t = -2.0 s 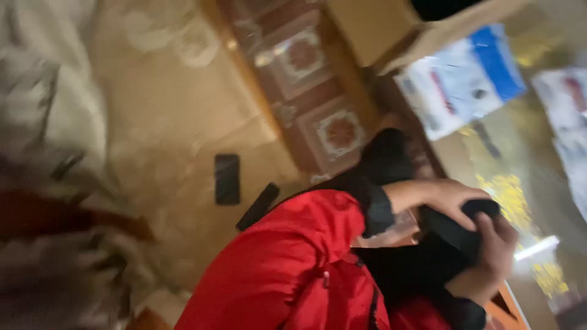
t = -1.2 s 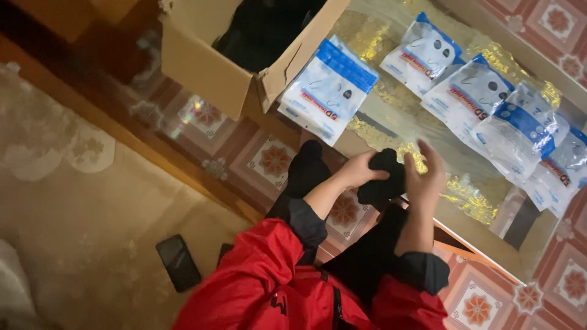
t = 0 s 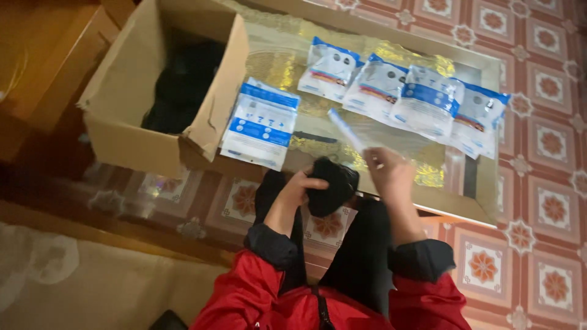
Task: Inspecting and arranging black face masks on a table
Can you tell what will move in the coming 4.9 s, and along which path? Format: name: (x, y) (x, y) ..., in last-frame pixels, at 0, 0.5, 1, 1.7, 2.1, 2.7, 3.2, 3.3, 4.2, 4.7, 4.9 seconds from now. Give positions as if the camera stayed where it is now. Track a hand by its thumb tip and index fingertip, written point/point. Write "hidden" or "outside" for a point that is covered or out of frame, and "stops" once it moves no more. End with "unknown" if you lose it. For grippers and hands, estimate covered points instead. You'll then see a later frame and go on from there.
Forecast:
stack of black face masks: (331, 186) (344, 180) (342, 178) (337, 176) (336, 178) (334, 183) (335, 176) (330, 175) hidden hidden hidden
white and blue mask pouch: (349, 133) (364, 145) (373, 141) (376, 142) (378, 148) (378, 151) (379, 153) (373, 151) (354, 154) (361, 155) (358, 153)
left hand: (330, 186)/(332, 170) (349, 180)/(345, 165) (345, 172)/(340, 154) (331, 155)/(329, 148) (336, 163)/(336, 156) (332, 161)/(334, 160) (340, 178)/(334, 164) (337, 171)/(331, 159) (342, 170)/(336, 161) (316, 147)/(310, 148) (329, 162)/(324, 155)
right hand: (367, 153)/(368, 153) (361, 160)/(360, 161) (364, 161)/(364, 162) (357, 164)/(359, 168) (359, 164)/(359, 168) (353, 168)/(354, 176) (357, 167)/(356, 174) (349, 168)/(350, 174) (340, 172)/(343, 176) (350, 171)/(353, 173) (357, 169)/(365, 159)

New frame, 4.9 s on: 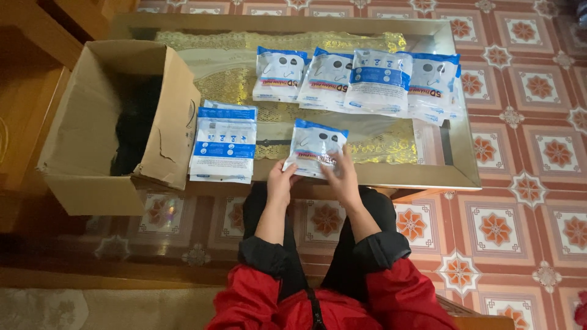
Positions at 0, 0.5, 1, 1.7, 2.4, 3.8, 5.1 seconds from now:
white and blue mask pouch: (316, 149) (318, 151) (308, 163) (301, 182) (299, 140) (288, 70) (288, 70)
left hand: (296, 164)/(291, 158) (315, 175)/(307, 169) (274, 157)/(278, 162) (269, 156)/(272, 165) (290, 158)/(283, 156) (202, 55)/(204, 48) (162, 106)/(157, 113)
right hand: (319, 166)/(325, 154) (338, 158)/(337, 163) (327, 159)/(327, 162) (320, 175)/(317, 168) (307, 157)/(314, 159) (311, 158)/(311, 150) (309, 155)/(306, 150)

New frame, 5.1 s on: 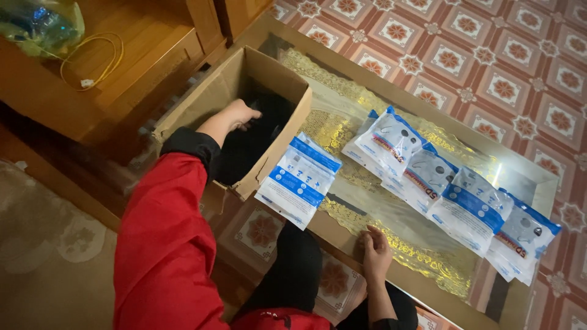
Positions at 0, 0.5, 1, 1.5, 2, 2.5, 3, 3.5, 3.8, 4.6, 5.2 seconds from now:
stack of black face masks: (260, 112) (258, 81) (371, 210) (428, 272) (413, 274) (402, 248) (397, 247) (409, 249) (411, 249) (413, 252) (404, 250)
black face mask: hidden hidden hidden hidden hidden hidden hidden hidden (400, 238) (367, 223) (379, 228)
left hand: (262, 115)/(253, 117) (249, 93)/(242, 74) (359, 214)/(367, 194) (405, 274)/(425, 275) (397, 279)/(409, 283) (373, 241)/(391, 237) (390, 245)/(385, 226) (395, 239)/(399, 233) (385, 224)/(386, 220) (352, 215)/(353, 207) (385, 237)/(381, 224)
right hand: (369, 235)/(367, 228) (368, 236)/(370, 226) (407, 252)/(403, 246) (462, 278)/(409, 264) (437, 264)/(401, 251) (425, 252)/(402, 240) (409, 244)/(393, 238) (427, 247)/(403, 241) (423, 247)/(409, 242) (428, 254)/(416, 248) (414, 250)/(407, 244)

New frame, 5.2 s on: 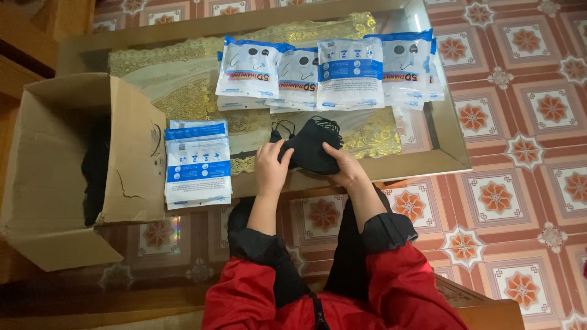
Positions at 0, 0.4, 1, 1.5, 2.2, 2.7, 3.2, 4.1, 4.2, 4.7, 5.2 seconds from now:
stack of black face masks: (316, 148) (320, 148) (328, 140) (315, 146) (318, 149) (333, 141) (322, 146) (316, 149) (317, 148) (322, 147) (330, 136)
black face mask: hidden (303, 147) (282, 150) (282, 152) hidden hidden hidden hidden hidden hidden hidden
black face mask: hidden hidden hidden hidden (299, 153) (278, 151) (273, 144) (273, 144) (273, 144) hidden hidden
black face mask: hidden hidden hidden hidden hidden hidden hidden (305, 151) (304, 150) (294, 146) (282, 150)
left hand: (292, 150)/(283, 142) (283, 152)/(283, 146) (263, 157)/(262, 151) (276, 145)/(274, 141) (283, 156)/(283, 149) (263, 155)/(260, 151) (264, 156)/(260, 151) (292, 154)/(287, 147) (291, 154)/(286, 149) (274, 150)/(273, 145) (263, 157)/(260, 151)
right hand: (321, 142)/(319, 142) (320, 142)/(319, 144) (339, 139)/(336, 139) (325, 146)/(322, 143) (322, 146)/(321, 144) (343, 140)/(341, 141) (332, 142)/(330, 142) (317, 147)/(317, 144) (319, 147)/(318, 143) (323, 146)/(323, 142) (341, 138)/(340, 138)

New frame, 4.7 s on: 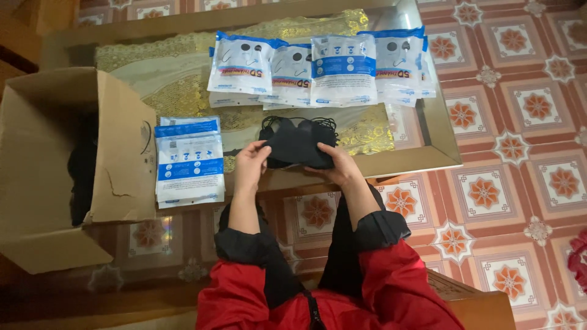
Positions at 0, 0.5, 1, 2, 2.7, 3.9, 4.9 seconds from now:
stack of black face masks: (316, 145) (325, 134) (306, 144) (305, 142) (304, 145) (320, 134) (313, 142)
black face mask: (289, 143) (277, 147) (276, 142) (276, 142) (276, 142) hidden hidden
left hand: (269, 148)/(268, 143) (257, 155)/(254, 149) (258, 156)/(250, 148) (273, 164)/(253, 136) (277, 150)/(270, 142) (246, 144)/(244, 141) (282, 147)/(271, 133)
right hand: (318, 143)/(317, 140) (336, 135)/(335, 136) (307, 147)/(309, 141) (311, 140)/(310, 142) (307, 146)/(306, 146) (333, 141)/(333, 139) (319, 144)/(319, 140)

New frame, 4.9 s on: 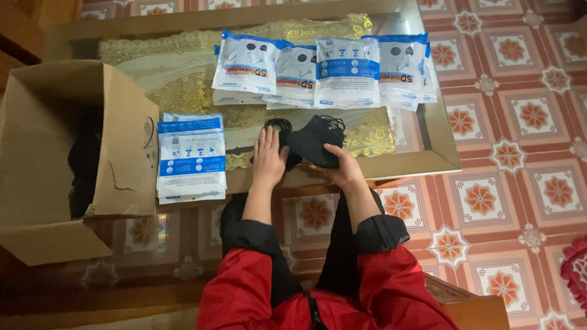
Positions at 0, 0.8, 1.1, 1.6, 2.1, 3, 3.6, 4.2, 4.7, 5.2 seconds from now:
stack of black face masks: (317, 141) (310, 148) (309, 148) (317, 145) (323, 138) (307, 148) (307, 148) (307, 148) (314, 144) (323, 137)
black face mask: hidden hidden (299, 150) (284, 145) (276, 150) (272, 142) (272, 142) (272, 142) hidden hidden
black face mask: hidden hidden hidden hidden hidden hidden hidden (301, 148) (289, 144) (279, 148)
left hand: (287, 145)/(276, 131) (289, 150)/(283, 141) (286, 152)/(284, 145) (267, 145)/(267, 142) (258, 153)/(257, 148) (265, 149)/(258, 145) (287, 152)/(278, 139) (284, 152)/(283, 146) (267, 146)/(267, 141) (259, 153)/(258, 150)
right hand: (324, 143)/(324, 139) (313, 149)/(312, 144) (310, 150)/(310, 145) (317, 145)/(316, 144) (328, 139)/(330, 137) (310, 148)/(309, 145) (310, 147)/(308, 144) (309, 147)/(309, 146) (316, 143)/(315, 140) (333, 137)/(333, 137)

